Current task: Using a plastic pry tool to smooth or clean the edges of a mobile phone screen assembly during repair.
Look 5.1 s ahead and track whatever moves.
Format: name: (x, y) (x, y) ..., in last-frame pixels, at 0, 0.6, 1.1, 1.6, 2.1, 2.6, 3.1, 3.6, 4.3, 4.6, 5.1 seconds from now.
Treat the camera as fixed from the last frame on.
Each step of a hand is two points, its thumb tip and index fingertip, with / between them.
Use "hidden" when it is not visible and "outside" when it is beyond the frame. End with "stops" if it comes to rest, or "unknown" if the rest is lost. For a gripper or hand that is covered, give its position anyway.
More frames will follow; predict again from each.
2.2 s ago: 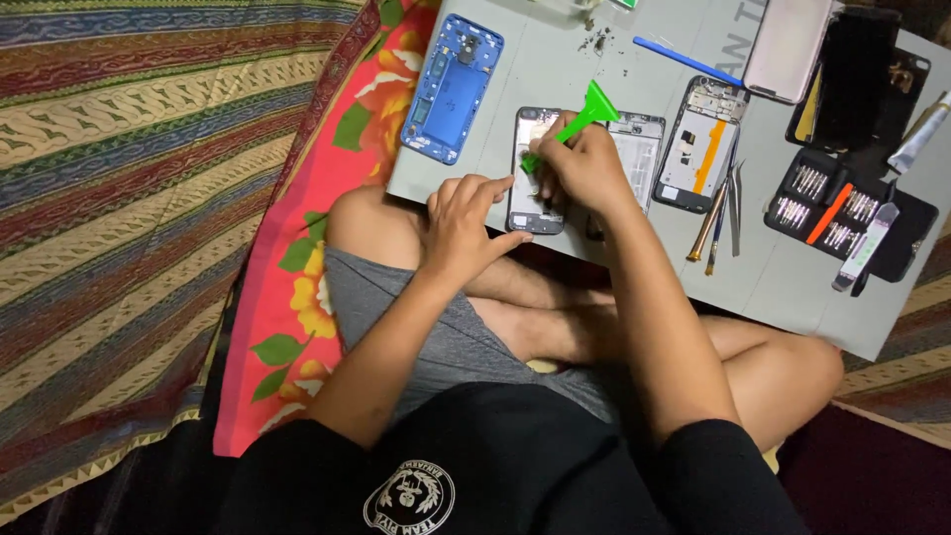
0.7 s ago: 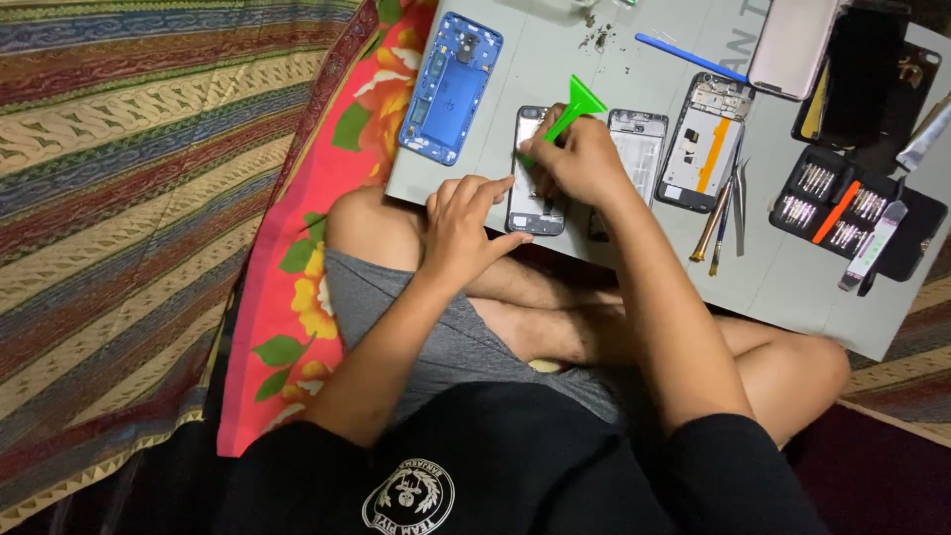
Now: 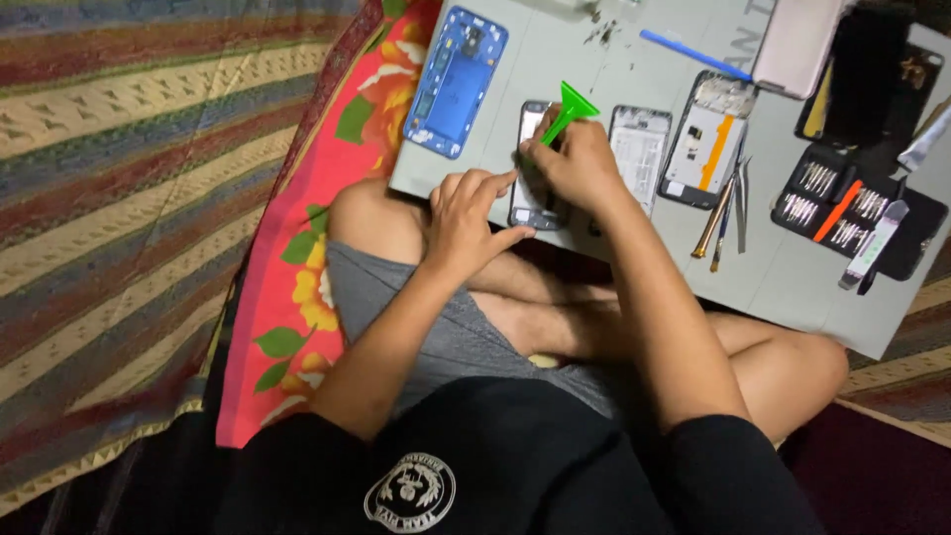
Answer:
green plastic pry tool: (559, 123) (560, 115) (596, 198) (591, 270) (601, 256) (587, 250) (596, 265) (602, 257) (575, 190) (563, 189) (562, 198)
left hand: (528, 237)/(514, 176) (524, 237)/(513, 177) (524, 239)/(514, 177) (535, 232)/(534, 212) (566, 250)/(557, 233) (583, 263)/(570, 244) (555, 272)/(550, 268) (538, 239)/(544, 235) (515, 187)/(521, 167) (530, 202)/(532, 167) (539, 207)/(534, 169)
right hand: (528, 148)/(533, 147) (527, 141)/(534, 144) (551, 188)/(564, 184) (564, 248)/(569, 232) (595, 261)/(586, 234) (605, 266)/(589, 240) (588, 278)/(570, 255) (588, 264)/(580, 235) (579, 217)/(582, 182) (566, 214)/(572, 173) (566, 217)/(564, 190)

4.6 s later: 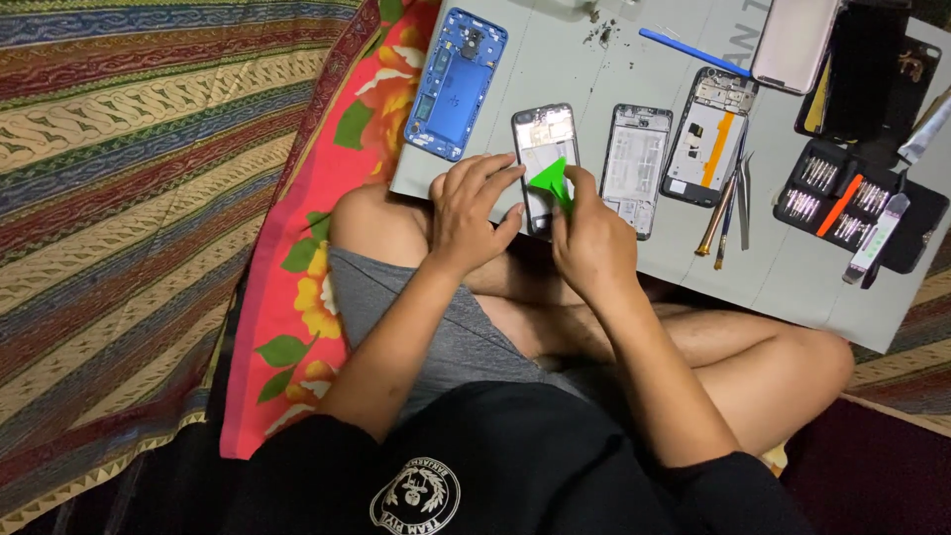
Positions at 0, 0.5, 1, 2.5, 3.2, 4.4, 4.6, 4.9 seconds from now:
right hand: (561, 213)/(568, 171) (562, 216)/(560, 189) (561, 216)/(545, 198) (567, 222)/(543, 202) (566, 215)/(545, 197) (561, 210)/(550, 202) stops

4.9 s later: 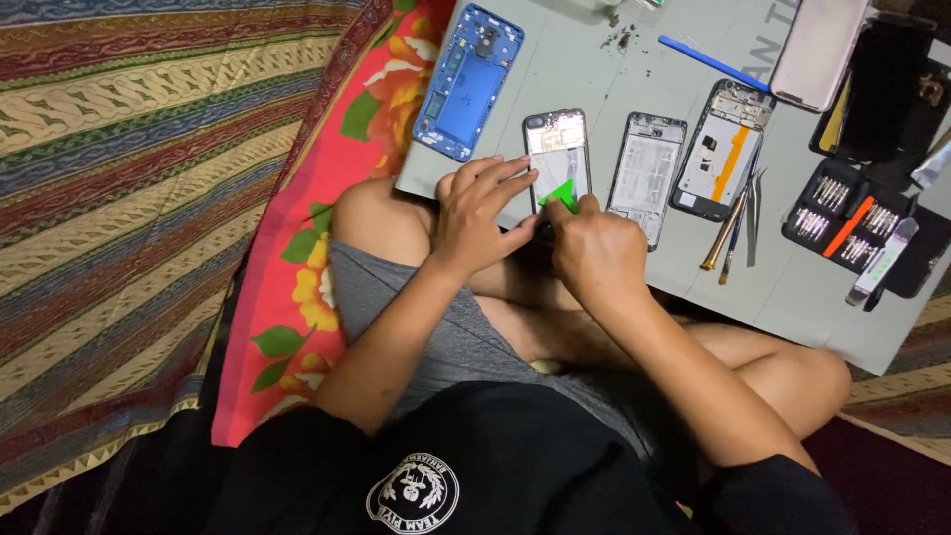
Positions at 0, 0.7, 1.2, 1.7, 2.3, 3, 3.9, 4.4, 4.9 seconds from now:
green plastic pry tool: (563, 196) (563, 194) (561, 193) (559, 194) (556, 203) (548, 195) (544, 194) (560, 190) (551, 196)
right hand: (572, 223)/(560, 211) (573, 219)/(559, 207) (574, 218)/(560, 212) (571, 218)/(554, 207) (582, 209)/(576, 197) (566, 196)/(566, 189) (567, 190)/(571, 196) (584, 197)/(582, 188) (569, 195)/(569, 192)

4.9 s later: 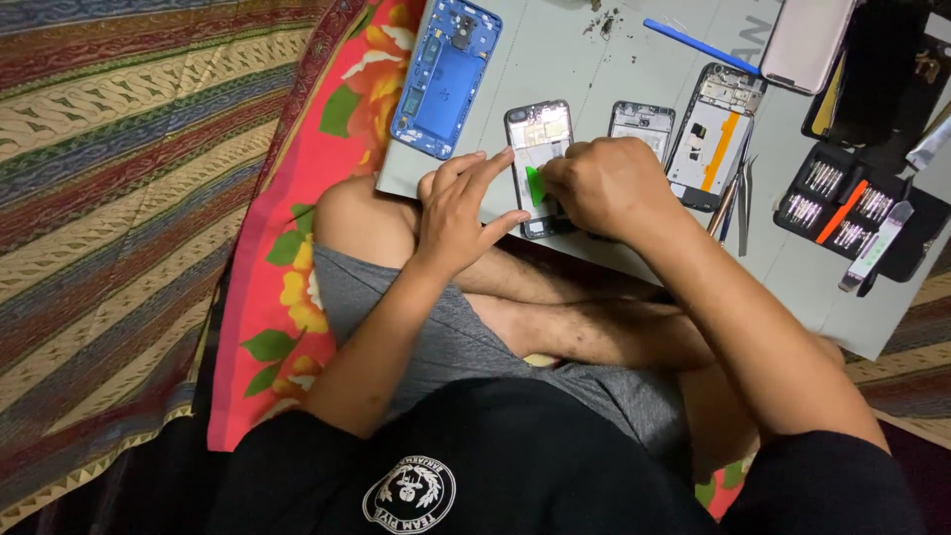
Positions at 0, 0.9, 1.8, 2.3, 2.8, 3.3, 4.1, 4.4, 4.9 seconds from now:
green plastic pry tool: (538, 186) (529, 187) (539, 184) (534, 186) (533, 190) (579, 122) (540, 108) (535, 107) (528, 106)
right hand: (556, 184)/(556, 181) (549, 189)/(546, 180) (559, 188)/(560, 177) (557, 186)/(551, 177) (555, 187)/(552, 178) (567, 140)/(581, 132) (537, 130)/(536, 112) stops

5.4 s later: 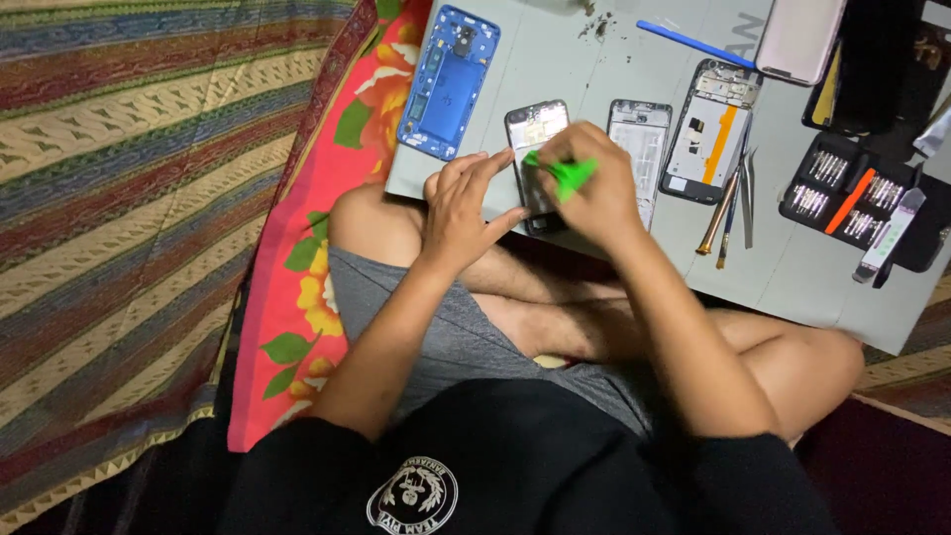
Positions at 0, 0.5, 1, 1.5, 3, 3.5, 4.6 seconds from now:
green plastic pry tool: (559, 171) (553, 236) (548, 237) (545, 237) (550, 233) stops
left hand: (531, 212)/(509, 152) (532, 211)/(514, 156) (530, 210)/(520, 165) stops
right hand: (538, 170)/(547, 165) (536, 220)/(544, 225) (532, 217)/(544, 228) (535, 219)/(542, 230) (542, 205)/(549, 229) (541, 207)/(551, 227) (542, 201)/(547, 221)

